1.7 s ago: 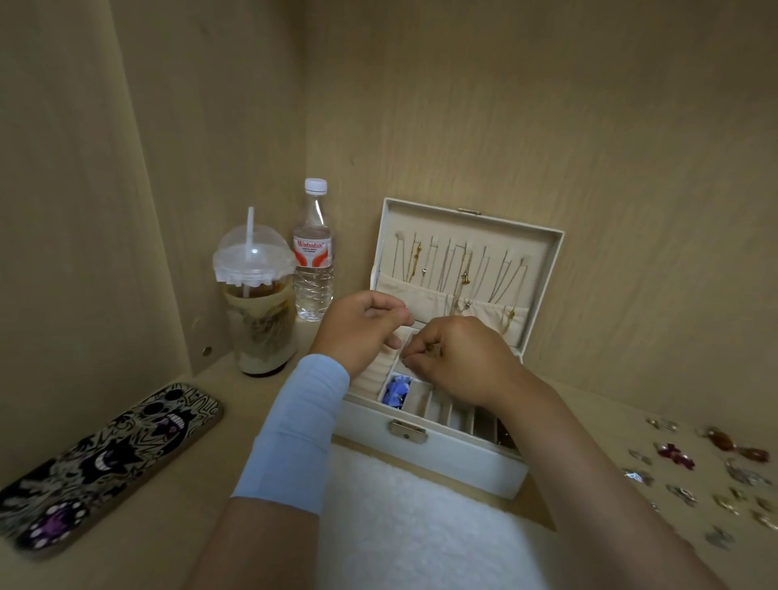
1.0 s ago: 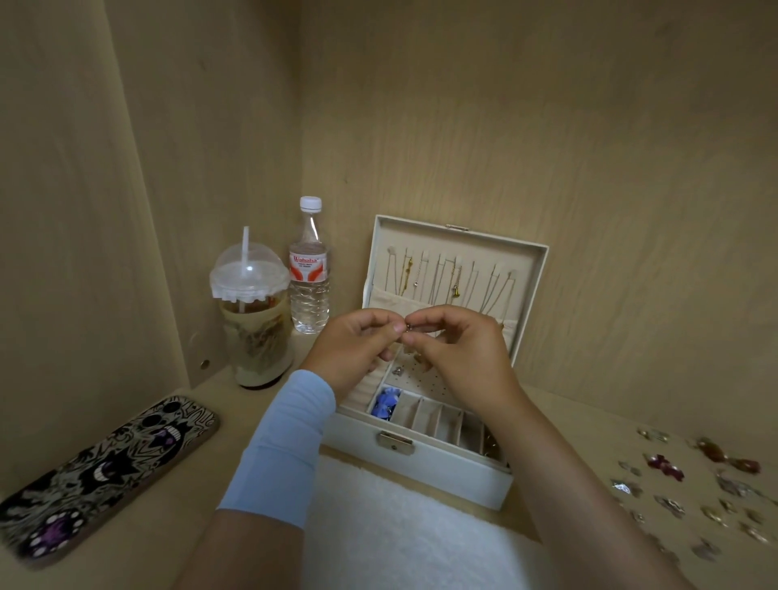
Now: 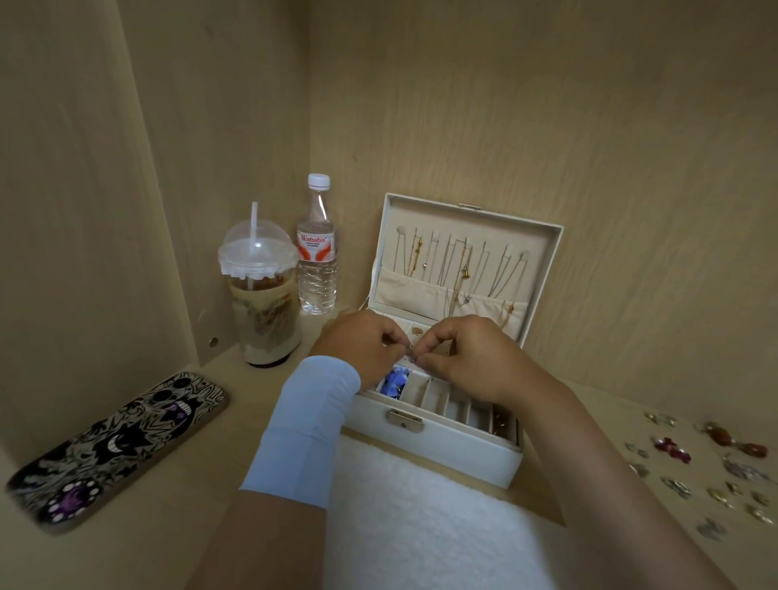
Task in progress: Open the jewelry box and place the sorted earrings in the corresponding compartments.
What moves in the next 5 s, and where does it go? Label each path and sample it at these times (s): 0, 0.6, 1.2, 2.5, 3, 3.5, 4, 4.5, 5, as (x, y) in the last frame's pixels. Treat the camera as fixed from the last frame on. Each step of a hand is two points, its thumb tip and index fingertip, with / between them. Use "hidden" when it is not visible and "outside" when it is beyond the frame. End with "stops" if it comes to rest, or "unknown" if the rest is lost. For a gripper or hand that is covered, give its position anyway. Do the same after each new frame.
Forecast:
silver stud earring: (410, 352) (444, 368) (483, 386) stops
small crystal stud earring: (639, 471) (639, 471) (639, 471) (639, 471) (639, 471) (639, 471) (638, 475) (560, 351) (505, 329)
small crystal stud earring: hidden hidden hidden hidden hidden (655, 425) (632, 413) (565, 361) hidden
left hand: (404, 345)/(412, 347) (423, 348)/(396, 319) (505, 415)/(461, 367) (643, 441)/(655, 434) (666, 463)/(671, 448) (655, 433)/(665, 430) (630, 417)/(627, 418) (563, 367)/(575, 359) (509, 330)/(516, 342)
right hand: (416, 355)/(412, 358) (436, 435)/(458, 356) (531, 489)/(549, 395) (637, 470)/(635, 475) (670, 477)/(666, 485) (671, 475)/(663, 471) (651, 488)/(663, 497) (582, 371)/(578, 362) (518, 351)/(517, 328)

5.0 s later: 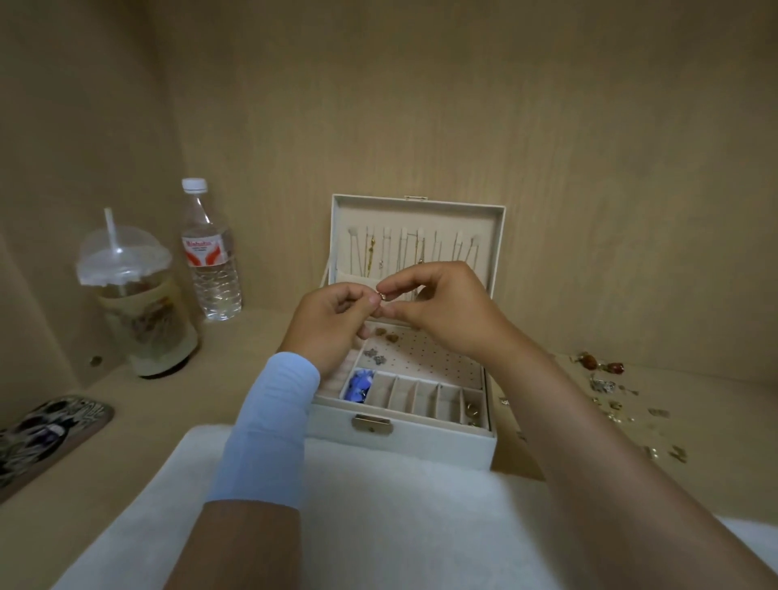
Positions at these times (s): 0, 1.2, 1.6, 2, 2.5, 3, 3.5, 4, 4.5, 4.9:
red earring with pearl: (555, 382) (555, 382) (555, 382) (555, 382) (555, 382) (555, 382) (555, 382) (555, 382) (538, 360) (523, 340)
small crystal stud earring: (379, 296) (369, 337) hidden hidden hidden hidden hidden hidden (382, 342) (382, 342)
small crystal stud earring: hidden hidden (373, 295) (371, 329) (368, 341) (374, 338) (375, 340) stops
left hand: (374, 293)/(383, 303) (367, 294)/(370, 296) (372, 285)/(374, 295) (352, 320)/(367, 317) (358, 338)/(371, 335) (359, 333)/(377, 337) (427, 322)/(443, 316) (548, 365)/(555, 368) (544, 354)/(547, 363) (513, 319)/(523, 317)
right hand: (381, 310)/(379, 290) (376, 331)/(372, 336) (373, 312)/(371, 295) (374, 333)/(371, 331) (373, 340)/(370, 342) (385, 336)/(375, 337) (477, 326)/(468, 321) (560, 374)/(553, 367) (556, 368)/(553, 369) (520, 349)/(518, 338)

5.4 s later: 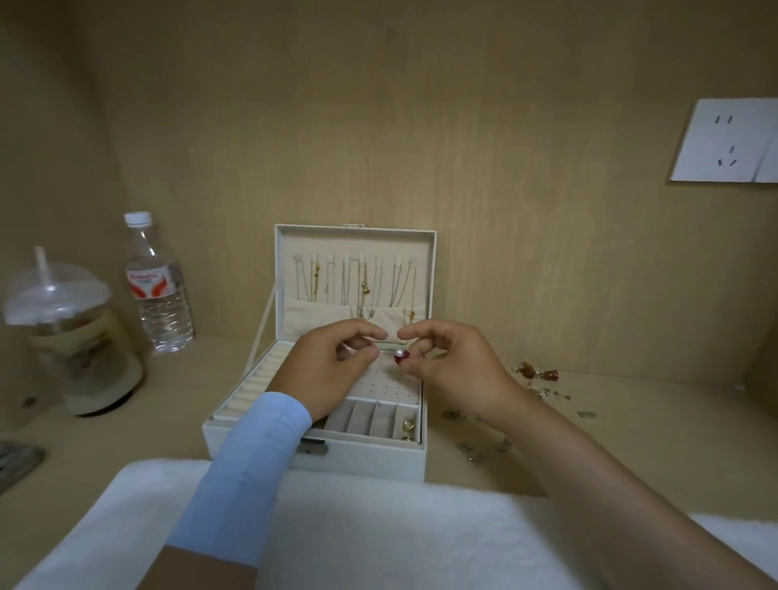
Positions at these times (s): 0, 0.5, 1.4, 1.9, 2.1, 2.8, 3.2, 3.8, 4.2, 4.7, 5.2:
red earring with pearl: (401, 355) (342, 319) (340, 328) (345, 354) (345, 354) (355, 357) stops
red earring with pearl: hidden hidden hidden hidden hidden (332, 314) (335, 310) (352, 350) stops
left hand: (377, 350)/(388, 339) (332, 318)/(338, 317) (321, 325)/(313, 309) (306, 315)/(316, 308) (311, 318)/(320, 305) (325, 309)/(333, 305) (328, 308)/(341, 320) (337, 349)/(352, 353) (332, 343)/(350, 339) (340, 352)/(359, 347) (413, 342)/(427, 337)
right hand: (401, 364)/(400, 338) (340, 325)/(327, 310) (343, 332)/(341, 325) (349, 347)/(340, 350) (349, 353)/(343, 351) (338, 311)/(335, 309) (336, 320)/(330, 300) (355, 350)/(352, 348) (361, 357)/(352, 353) (364, 356)/(357, 358) (479, 328)/(467, 322)

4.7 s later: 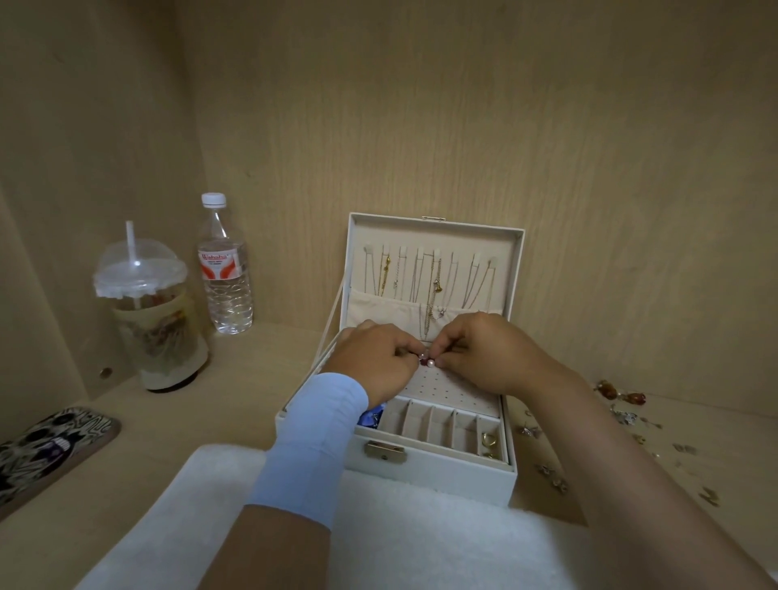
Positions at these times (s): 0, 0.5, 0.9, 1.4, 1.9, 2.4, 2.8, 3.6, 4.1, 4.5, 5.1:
amber drop earring: (635, 398) (635, 398) (635, 398) (640, 394) (623, 352) (530, 340) (466, 368) (407, 384) (395, 423) stops
amber drop earring: (607, 389) (607, 389) (607, 389) (613, 390) (600, 354) (452, 346) (404, 347) (395, 329) (394, 345) (394, 349) (406, 388)
left hand: (411, 351)/(429, 348) (502, 350)/(515, 345) (608, 368)/(621, 369) (614, 394)/(627, 397) (595, 339)/(604, 348) (456, 354)/(463, 337) (402, 351)/(416, 336) (394, 333)/(400, 325) (390, 342)/(397, 335) (392, 347)/(397, 340) (406, 397)/(406, 390)
right hand: (435, 358)/(428, 360) (568, 340)/(554, 332) (646, 387)/(636, 380) (636, 402)/(622, 394) (635, 343)/(617, 334) (540, 334)/(519, 327) (466, 370)/(456, 352) (410, 384)/(400, 373) (390, 413)/(382, 412) (381, 420)/(383, 414) (418, 397)/(407, 390)

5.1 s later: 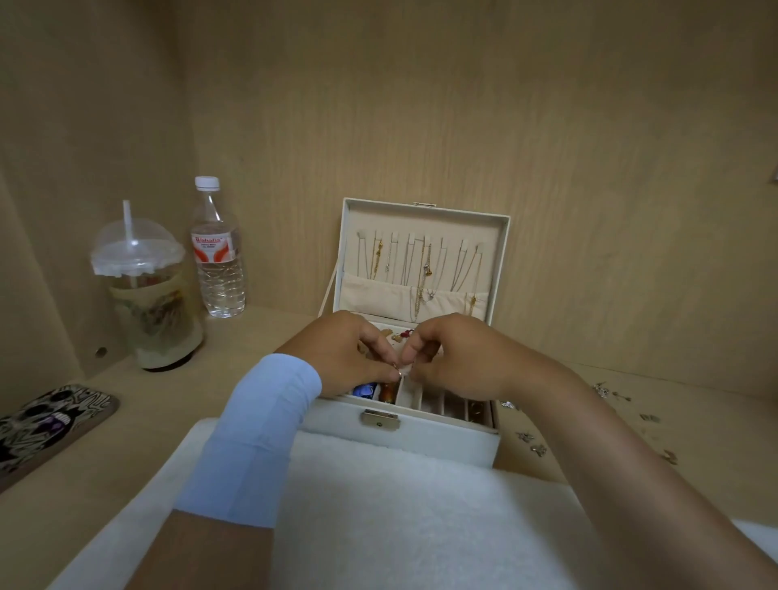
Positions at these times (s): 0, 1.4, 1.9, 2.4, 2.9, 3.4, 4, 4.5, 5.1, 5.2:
amber drop earring: (399, 364) (411, 332) (398, 346) (395, 359) (391, 384) stops
small silver flower earring: (525, 438) (525, 438) (525, 438) (525, 438) (525, 438) (525, 438) (525, 438) (525, 438) (532, 421) (534, 418)
left hand: (399, 371)/(399, 364) (403, 337)/(401, 340) (390, 386)/(403, 385) (387, 392)/(398, 384) (388, 383)/(390, 375) (387, 380)/(398, 384) (388, 380)/(390, 372) (442, 347)/(448, 344) (536, 426)/(528, 423) (538, 429)/(526, 423)
right hand: (410, 371)/(400, 364) (414, 341)/(399, 317) (401, 352)/(395, 335) (396, 369)/(391, 348) (392, 373)/(391, 372) (398, 392)/(401, 394) (401, 367)/(393, 373) (484, 346)/(472, 351) (549, 459)/(538, 438) (546, 459)/(535, 440)

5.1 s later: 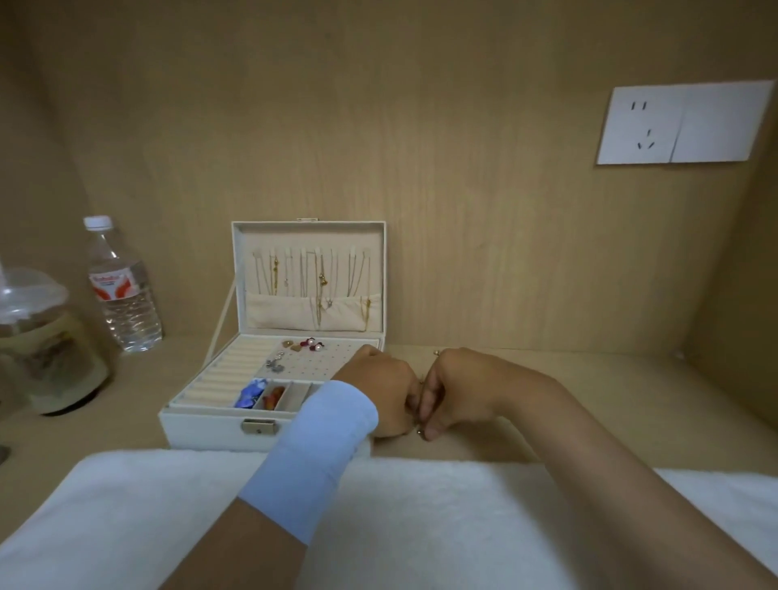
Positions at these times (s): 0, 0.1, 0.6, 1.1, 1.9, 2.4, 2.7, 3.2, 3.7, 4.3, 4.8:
small silver flower earring: (421, 432) (421, 433) (426, 385) (395, 373) (287, 311) (284, 315) (278, 326) (283, 359) (282, 362) stops
small silver flower earring: (413, 406) (413, 403) (416, 389) (361, 349) hidden hidden hidden hidden hidden (273, 327) (286, 354)
left hand: (417, 411)/(417, 409) (420, 413)/(415, 409) (415, 389)/(414, 395) (357, 347)/(376, 344) (281, 318)/(290, 310) (287, 319)/(287, 318) (278, 332)/(283, 330) (263, 327)/(276, 322) (264, 326)/(268, 317) (276, 327)/(275, 322) (283, 349)/(293, 349)
right hand: (423, 438)/(417, 421) (422, 439)/(414, 423) (438, 387)/(437, 385) (396, 383)/(387, 369) (295, 313)/(291, 312) (289, 318)/(288, 317) (284, 330)/(280, 326) (290, 359)/(290, 359) (289, 358)/(290, 361) (277, 338)/(269, 322) (297, 361)/(299, 356)

